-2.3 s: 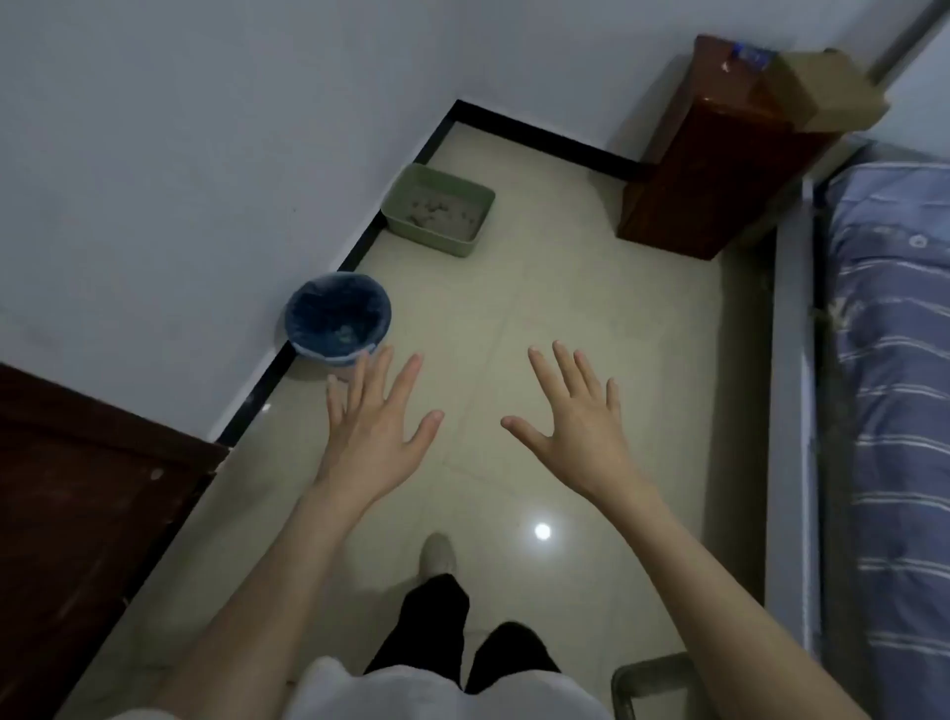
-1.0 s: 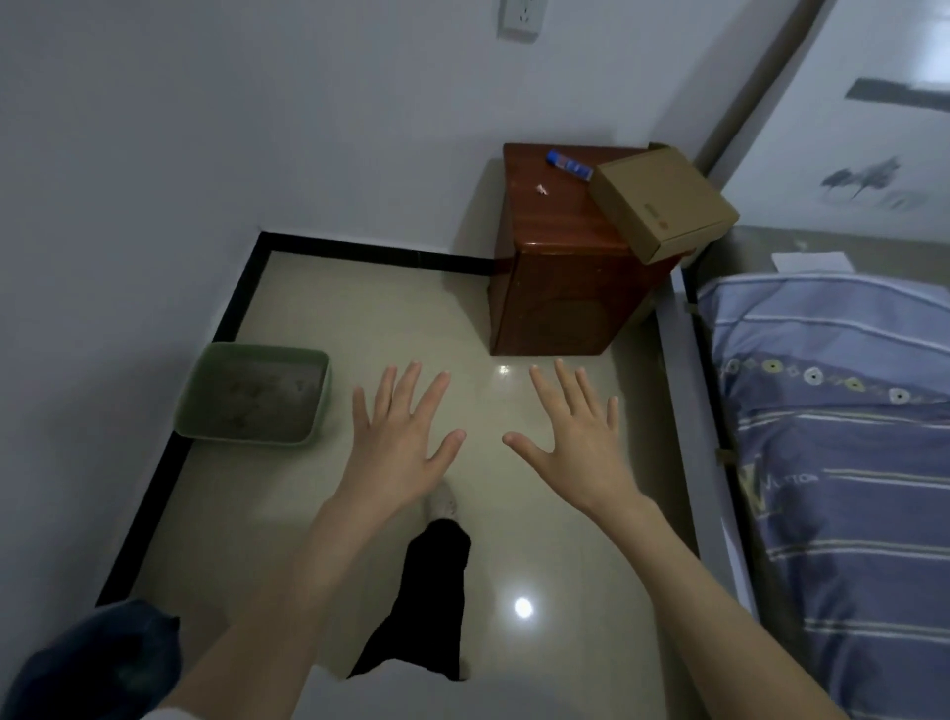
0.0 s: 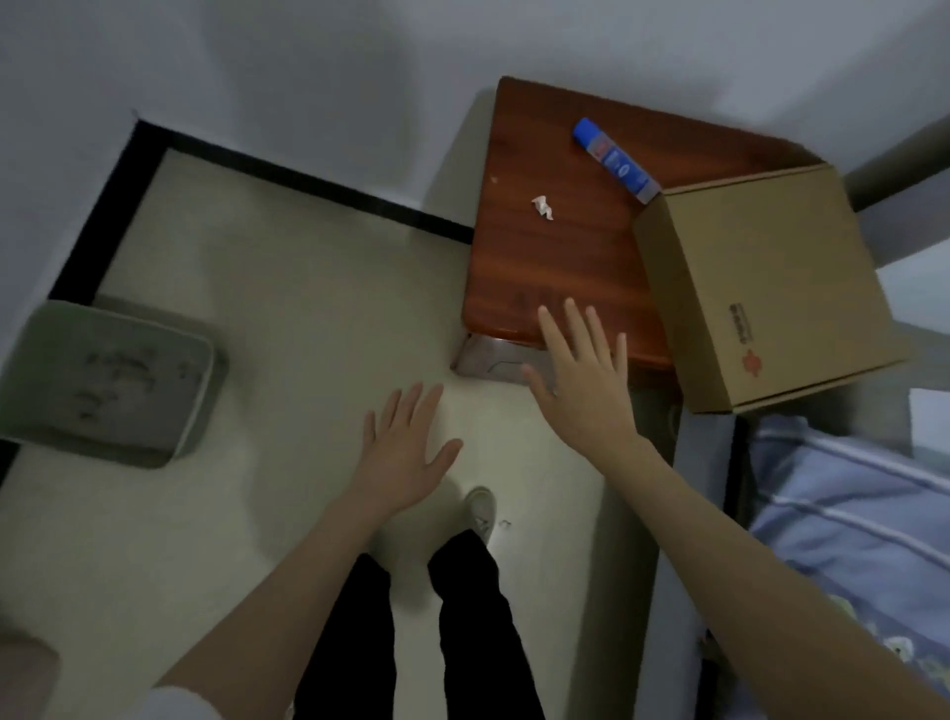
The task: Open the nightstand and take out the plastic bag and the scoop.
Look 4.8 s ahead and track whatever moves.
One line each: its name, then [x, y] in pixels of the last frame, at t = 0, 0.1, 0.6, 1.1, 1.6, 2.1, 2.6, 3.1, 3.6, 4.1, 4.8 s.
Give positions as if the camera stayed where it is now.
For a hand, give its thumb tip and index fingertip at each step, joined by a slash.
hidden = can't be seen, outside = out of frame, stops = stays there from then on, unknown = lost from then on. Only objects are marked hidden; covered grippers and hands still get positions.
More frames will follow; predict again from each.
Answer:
wooden nightstand door: [505, 362] [505, 362] [505, 362] [519, 363] [527, 394] [568, 434] [611, 472] [653, 463] [672, 481] stops
light blue plastic scoop: hidden hidden hidden hidden hidden [522, 354] [522, 354] [522, 354] [522, 354] [522, 354] [521, 332]
left hand: [458, 441]/[434, 379] [468, 424]/[438, 370] [491, 387]/[458, 344] [484, 385]/[462, 341] [485, 401]/[470, 403] [500, 485]/[486, 491] [584, 584]/[569, 569] [615, 602]/[597, 567] [582, 567]/[570, 513] [501, 489]/[496, 447] [495, 365]/[494, 359]
right hand: [521, 359]/[544, 302] [517, 342]/[538, 291] [512, 346]/[540, 296] [511, 345]/[541, 297] [518, 364]/[541, 315] [547, 461]/[559, 469] [592, 531]/[596, 531] [669, 581]/[698, 557] [653, 559]/[678, 527] [542, 466]/[557, 437] [521, 349]/[520, 351]

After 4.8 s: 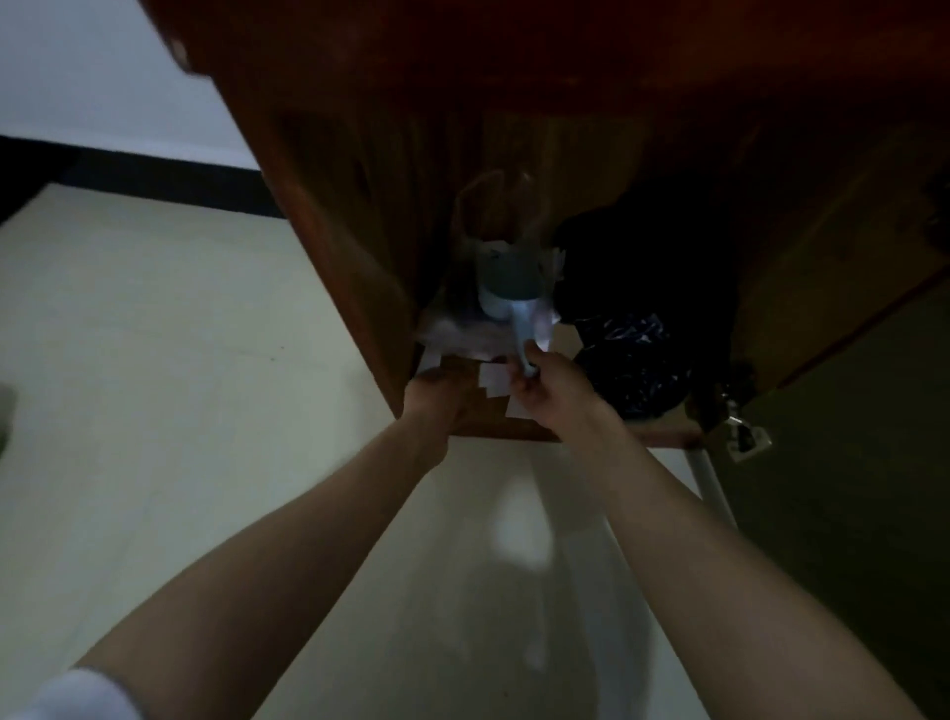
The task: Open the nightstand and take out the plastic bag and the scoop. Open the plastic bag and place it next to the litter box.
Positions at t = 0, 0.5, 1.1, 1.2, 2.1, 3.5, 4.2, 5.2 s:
light blue plastic scoop: [514, 294] [593, 333] [338, 496] [236, 499] outside outside stops
clear plastic bag with red print: [460, 319] [494, 326] [235, 593] [113, 640] hidden outside outside outside
left hand: [466, 375]/[468, 370] [484, 356]/[479, 358] [162, 567]/[171, 572] [8, 606]/[23, 615] unknown
right hand: [522, 345]/[520, 345] [602, 417]/[596, 399] [433, 548]/[444, 581] [345, 533]/[356, 557] outside outside outside outside

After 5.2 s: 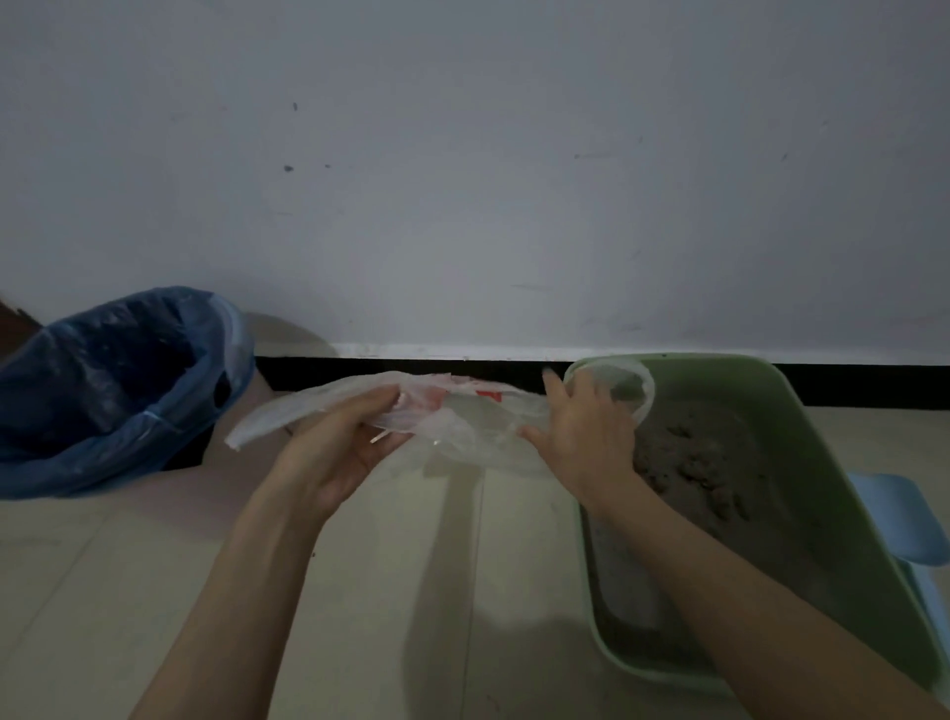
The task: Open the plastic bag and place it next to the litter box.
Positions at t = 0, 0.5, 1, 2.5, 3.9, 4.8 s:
clear plastic bag with red print: [453, 416] [463, 441] [439, 459] [437, 490] [435, 525] [515, 568]
left hand: [405, 395]/[421, 392] [381, 451]/[384, 445] [313, 449]/[300, 448] [314, 502]/[332, 479] [370, 562]/[367, 524] [486, 556]/[460, 538]
right hand: [522, 433]/[552, 377] [545, 431]/[561, 433] [545, 470]/[538, 470] [552, 472]/[533, 461] [477, 594]/[453, 572] [590, 582]/[546, 550]

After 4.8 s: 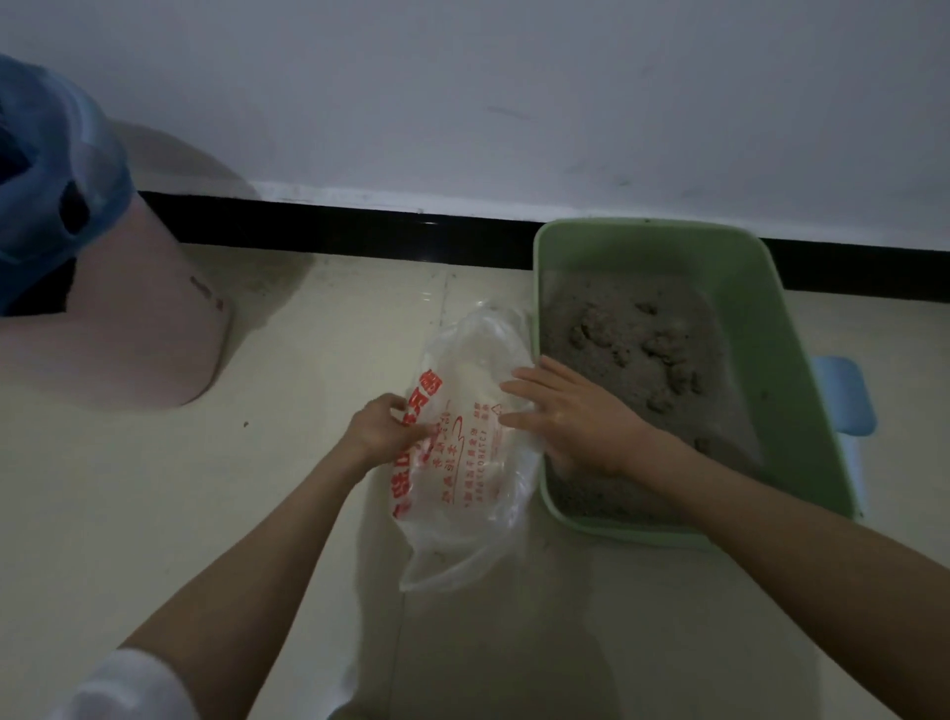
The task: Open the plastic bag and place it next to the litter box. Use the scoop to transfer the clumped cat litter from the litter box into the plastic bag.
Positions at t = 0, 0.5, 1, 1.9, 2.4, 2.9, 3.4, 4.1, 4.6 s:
light blue plastic scoop: [843, 408] [843, 408] [849, 408] [866, 320] [739, 444] [758, 438] [711, 436] [657, 386] [527, 385]
left hand: [438, 426]/[410, 408] [404, 391]/[403, 396] [447, 388]/[451, 407] [466, 392]/[467, 407] [460, 399]/[459, 417] [456, 399]/[461, 417] [452, 402]/[457, 422] [435, 392]/[440, 413] [416, 395]/[427, 410]
right hand: [545, 451]/[503, 420] [595, 411]/[535, 375] [869, 454]/[899, 461] [900, 365]/[861, 407] [781, 447]/[830, 485] [839, 437]/[849, 460] [765, 444]/[775, 481] [716, 403]/[723, 448] [568, 349]/[601, 382]

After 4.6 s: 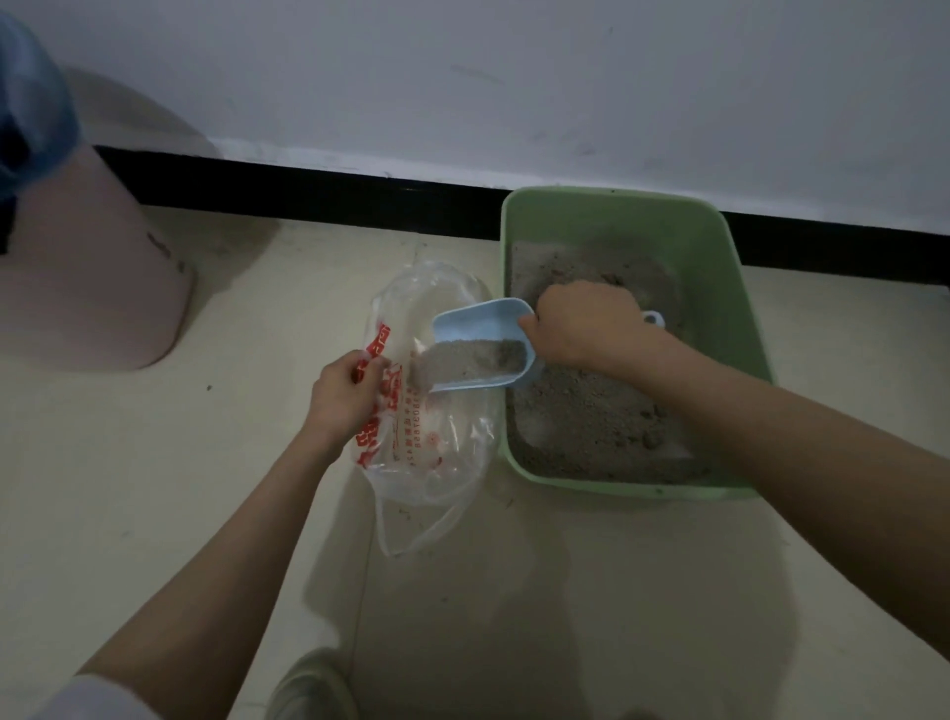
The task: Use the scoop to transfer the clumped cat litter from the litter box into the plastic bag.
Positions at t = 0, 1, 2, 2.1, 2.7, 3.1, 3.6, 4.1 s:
light blue plastic scoop: [490, 343] [705, 394] [666, 344] [653, 337] [479, 365] [492, 348] [670, 299] [630, 270]
clear plastic bag with red print: [427, 404] [411, 394] [415, 392] [414, 394] [415, 404] [413, 399] stops
left hand: [380, 353]/[392, 369] [348, 370]/[347, 366] [358, 369]/[358, 365] [358, 368]/[357, 365] [351, 370]/[357, 374] [355, 372]/[363, 379] [364, 372]/[371, 387] [354, 373]/[363, 387]
right hand: [528, 305]/[558, 335] [749, 402]/[759, 440] [701, 378]/[683, 404] [696, 366]/[689, 405] [511, 345]/[550, 380] [530, 326]/[551, 340] [718, 312]/[733, 343] [678, 250]/[689, 260]

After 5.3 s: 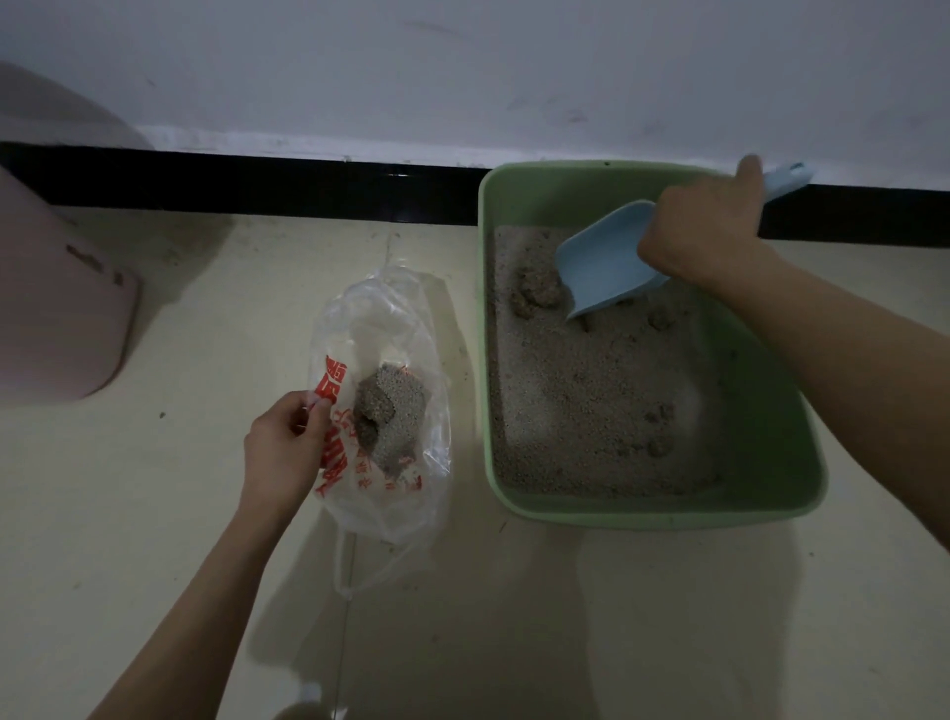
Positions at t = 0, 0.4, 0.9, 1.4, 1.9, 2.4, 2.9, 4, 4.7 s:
light blue plastic scoop: [616, 255] [548, 258] [592, 286] [564, 354] [571, 360] [573, 376] [600, 355] [417, 365] [675, 332]
right hand: [667, 223]/[679, 247] [578, 254]/[597, 257] [632, 295]/[634, 292] [597, 332]/[641, 353] [622, 356]/[620, 370] [622, 383]/[616, 384] [647, 374]/[643, 386] [444, 318]/[481, 329] [726, 325]/[753, 348]

